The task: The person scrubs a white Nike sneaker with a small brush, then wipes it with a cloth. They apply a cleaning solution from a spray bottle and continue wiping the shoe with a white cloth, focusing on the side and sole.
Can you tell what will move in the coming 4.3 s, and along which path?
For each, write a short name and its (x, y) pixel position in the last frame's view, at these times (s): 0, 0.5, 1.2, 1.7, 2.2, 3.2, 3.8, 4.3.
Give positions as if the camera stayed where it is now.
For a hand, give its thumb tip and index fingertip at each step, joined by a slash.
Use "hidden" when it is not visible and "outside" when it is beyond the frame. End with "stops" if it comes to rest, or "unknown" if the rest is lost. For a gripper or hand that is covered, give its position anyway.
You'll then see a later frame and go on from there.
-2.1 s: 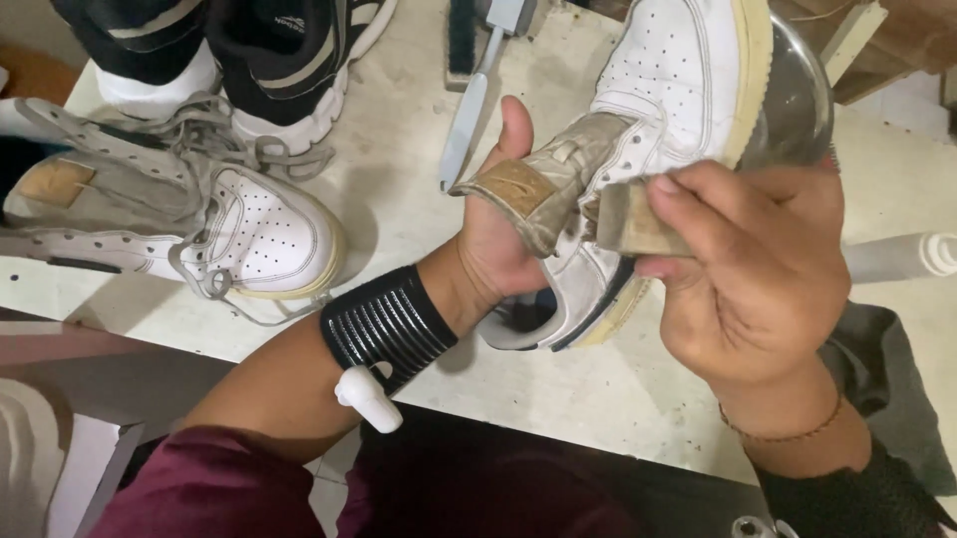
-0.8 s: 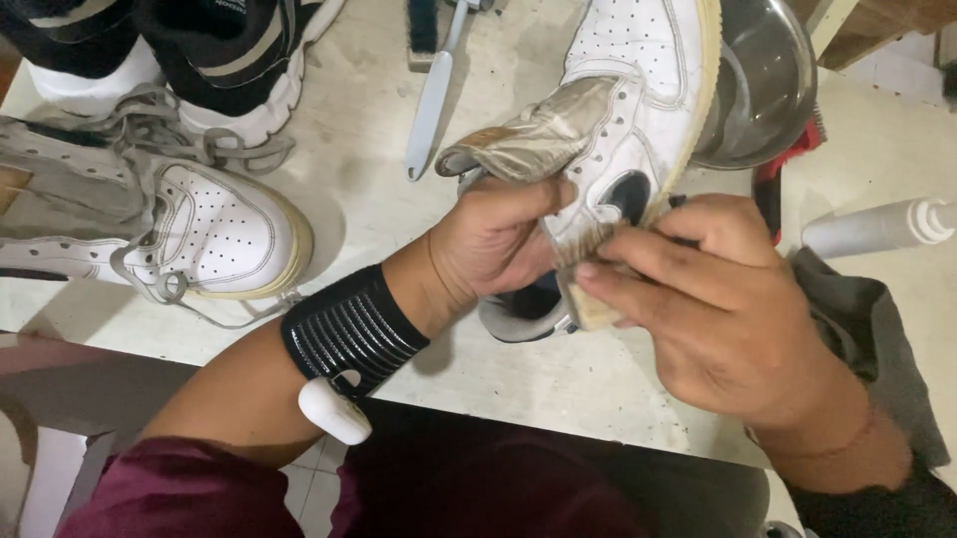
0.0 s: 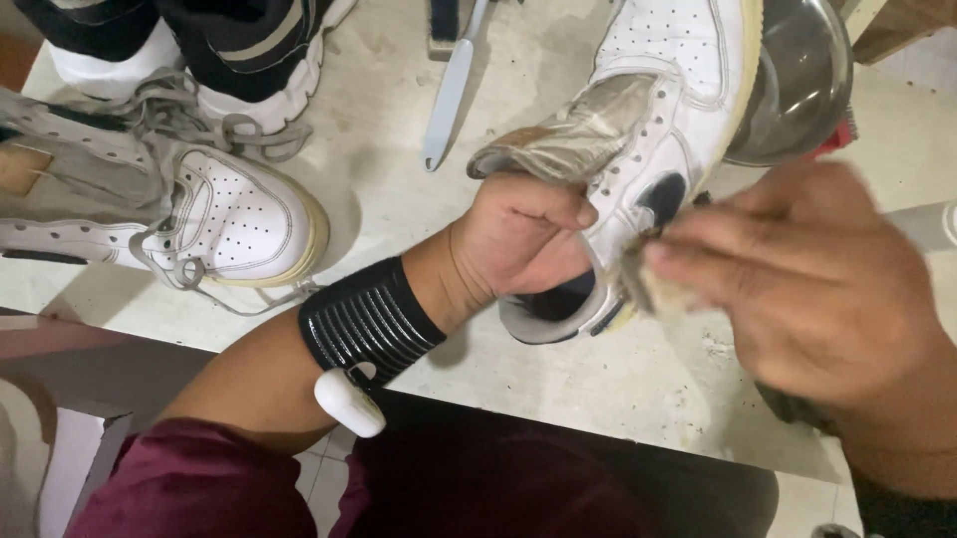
white Nike sneaker without laces: (643, 161) (634, 160) (640, 151) (644, 145) (641, 152) (628, 156) (616, 145) (651, 126)
wooden scrubbing brush: (658, 269) (611, 271) (652, 209) (618, 241) (642, 245) (703, 169) (683, 134) (592, 238)
left hand: (592, 224)/(671, 157) (583, 223)/(659, 148) (584, 219)/(634, 180) (588, 213)/(656, 162) (583, 206)/(660, 134) (566, 171)/(629, 95) (561, 176)/(625, 111) (570, 164)/(599, 183)
right hand: (687, 267)/(664, 253) (651, 268)/(599, 282) (649, 268)/(610, 262) (619, 280)/(593, 263) (677, 279)/(679, 273) (665, 216)/(681, 203) (625, 186)/(654, 163) (575, 291)/(567, 261)

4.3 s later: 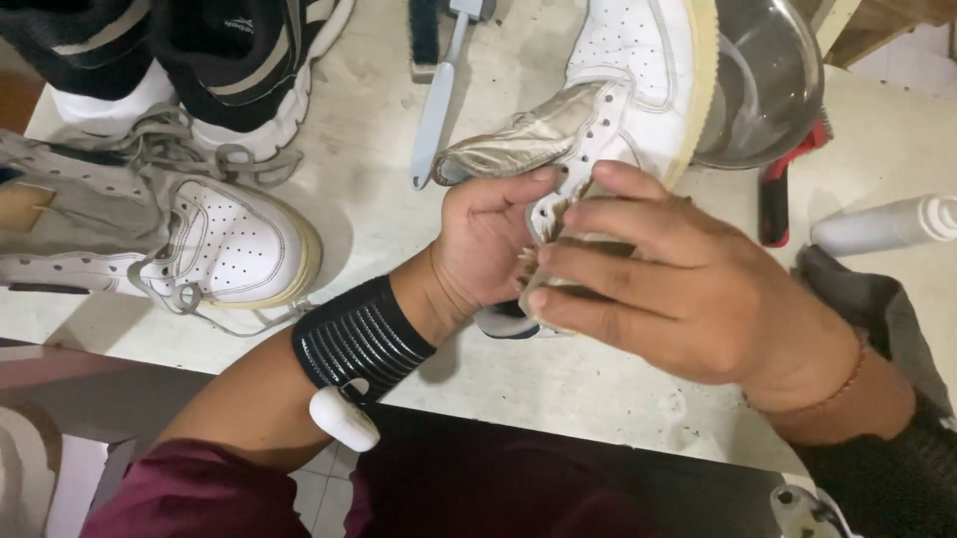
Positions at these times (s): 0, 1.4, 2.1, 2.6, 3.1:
white Nike sneaker without laces: (621, 138) (600, 171) (629, 189) (661, 196) (624, 177)
wooden scrubbing brush: (568, 247) (614, 170) outside outside outside
left hand: (547, 176)/(574, 194) (571, 199)/(596, 174) (582, 189)/(624, 118) (621, 177)/(674, 130) (581, 165)/(633, 124)
right hand: (555, 298)/(545, 269) (629, 193)/(619, 194) outside outside outside

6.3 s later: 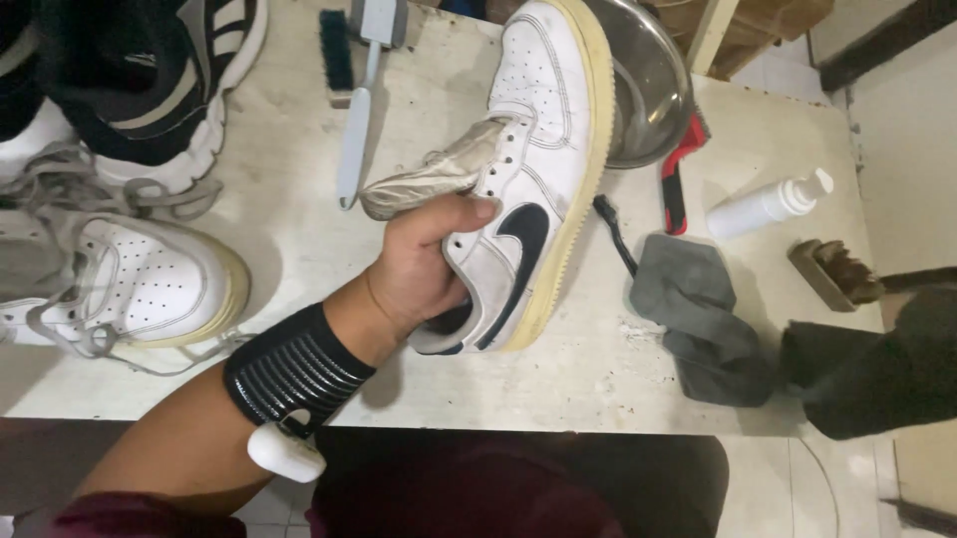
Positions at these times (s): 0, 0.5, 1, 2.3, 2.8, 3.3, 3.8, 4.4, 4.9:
white Nike sneaker without laces: (531, 179) (524, 176) (496, 182) (509, 176) (499, 166) (505, 168) (453, 170) (458, 187) (476, 203)
dark grey cloth: hidden (767, 126) (566, 143) (663, 258) (511, 363) (514, 339) (739, 351) stops
white pump bottle: (767, 206) (767, 206) (767, 206) (767, 206) (767, 206) (767, 206) (767, 206) (767, 206) (806, 231)
left hand: (492, 199)/(531, 171) (484, 206)/(528, 159) (479, 194)/(507, 158) (476, 207)/(516, 160) (458, 193)/(501, 149) (451, 193)/(496, 144) (394, 200)/(443, 134) (414, 222)/(444, 153) (424, 253)/(465, 175)

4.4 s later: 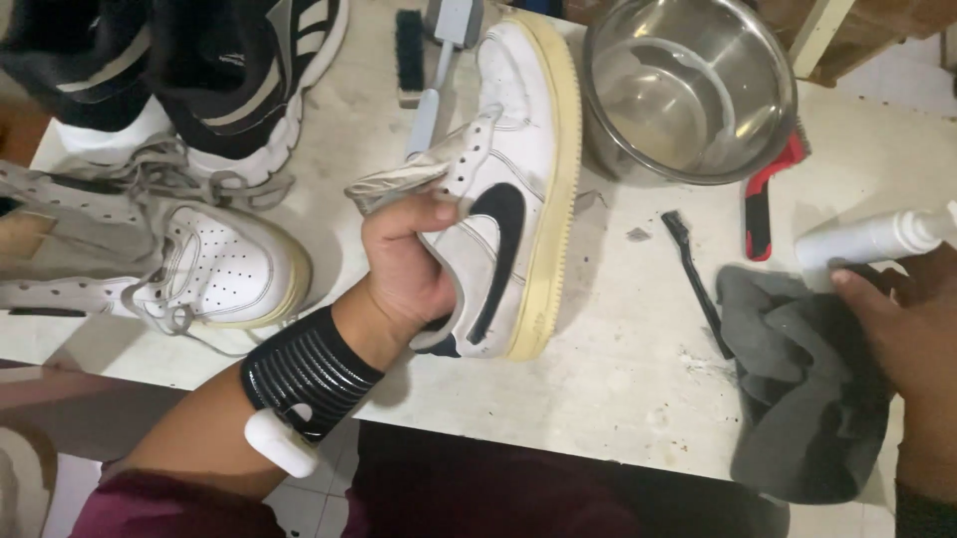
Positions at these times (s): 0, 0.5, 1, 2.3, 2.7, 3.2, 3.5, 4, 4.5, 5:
white Nike sneaker without laces: (505, 182) (522, 201) (525, 213) (497, 205) (495, 204) (504, 207) (488, 211) (481, 211) (477, 209) (472, 210)
white pump bottle: (870, 239) (911, 256) (748, 324) outside (866, 236) stops
small white wiping pad: (588, 202) hidden hidden hidden hidden hidden hidden (592, 208) (391, 304) (383, 302)
left hand: (458, 215)/(494, 147) (465, 248)/(513, 170) (466, 223)/(530, 198) (468, 246)/(497, 174) (450, 218)/(491, 182) (462, 219)/(497, 212) (464, 224)/(496, 219) (464, 223)/(488, 195) (462, 222)/(482, 219) (455, 222)/(458, 241)
right hand: (839, 274)/(882, 221) (885, 278)/(926, 265) (715, 336)/(768, 233) (931, 221)/outside (857, 233)/outside (577, 222)/(570, 230) (568, 215)/(570, 228) (619, 208)/(624, 194) (456, 313)/(456, 308) (458, 308)/(443, 307)

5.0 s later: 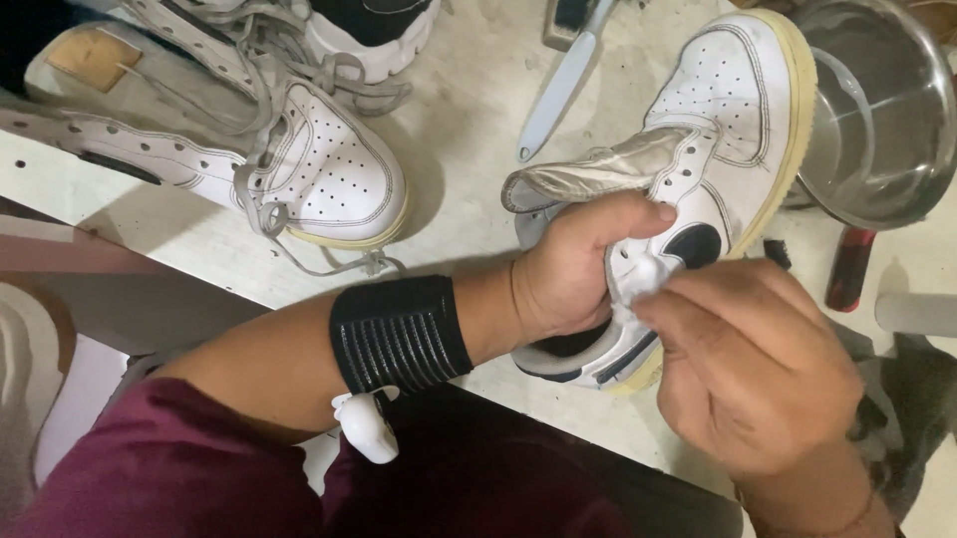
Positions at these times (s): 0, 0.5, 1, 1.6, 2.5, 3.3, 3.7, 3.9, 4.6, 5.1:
white Nike sneaker without laces: (695, 202) (693, 197) (698, 185) (687, 202) (673, 203) (670, 207) (668, 207) (670, 211) (671, 207) (687, 213)
small white wiping pad: (640, 296) (624, 285) (623, 265) (622, 350) (592, 364) (639, 318) (605, 352) (644, 315) (635, 336) (662, 265)
left hand: (666, 210)/(659, 232) (669, 208)/(676, 219) (651, 228)/(621, 234) (655, 217)/(667, 235) (649, 210)/(636, 223) (647, 212)/(658, 218) (647, 211)/(652, 210) (645, 217)/(641, 218) (649, 215)/(647, 215) (658, 231)/(633, 242)
right hand: (684, 317)/(641, 305) (675, 271)/(643, 275) (688, 233)/(629, 260) (653, 353)/(628, 352) (600, 378)/(601, 384) (629, 310)/(648, 321) (603, 388)/(601, 377) (632, 312)/(646, 319) (734, 386)/(711, 330) (698, 249)/(658, 276)

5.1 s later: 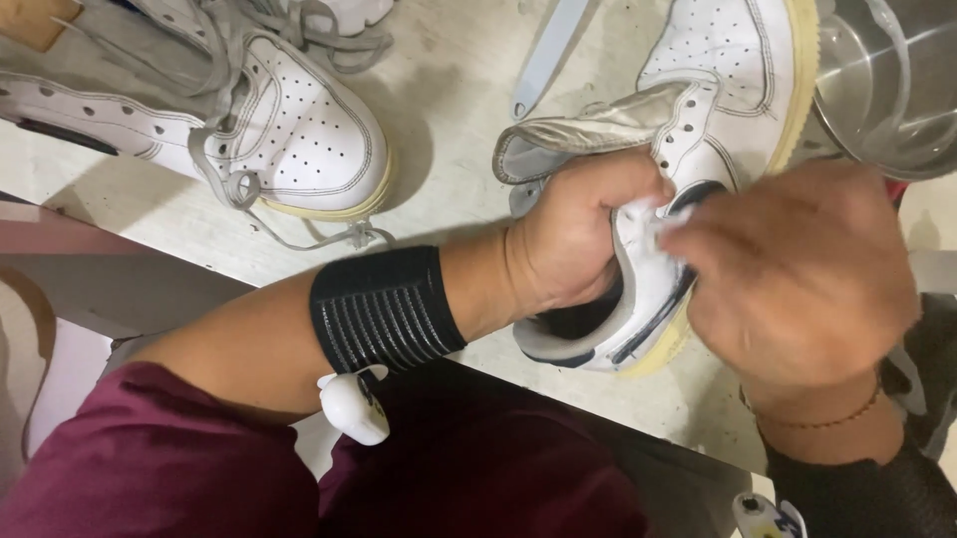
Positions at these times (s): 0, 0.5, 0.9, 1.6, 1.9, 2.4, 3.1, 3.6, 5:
white Nike sneaker without laces: (700, 164) (708, 156) (714, 166) (719, 171) (703, 171) (694, 176) (690, 180) (686, 179) (681, 181)
small white wiping pad: (670, 224) (656, 223) (626, 297) (666, 269) (716, 290) (612, 345) (618, 349) (610, 360) (605, 352)
left hand: (666, 186)/(638, 200) (676, 191)/(640, 217) (674, 188)/(652, 202) (671, 191)/(672, 203) (656, 174)/(660, 184) (649, 165)/(664, 168) (650, 169)/(681, 160) (646, 170)/(663, 168) (647, 172)/(660, 169)
right hand: (711, 205)/(666, 237) (705, 233)/(665, 255) (667, 288)/(634, 295) (701, 260)/(657, 266) (768, 301)/(732, 295) (643, 369)/(629, 343) (650, 363)/(637, 332) (610, 381)/(610, 375) (620, 399)/(627, 400)

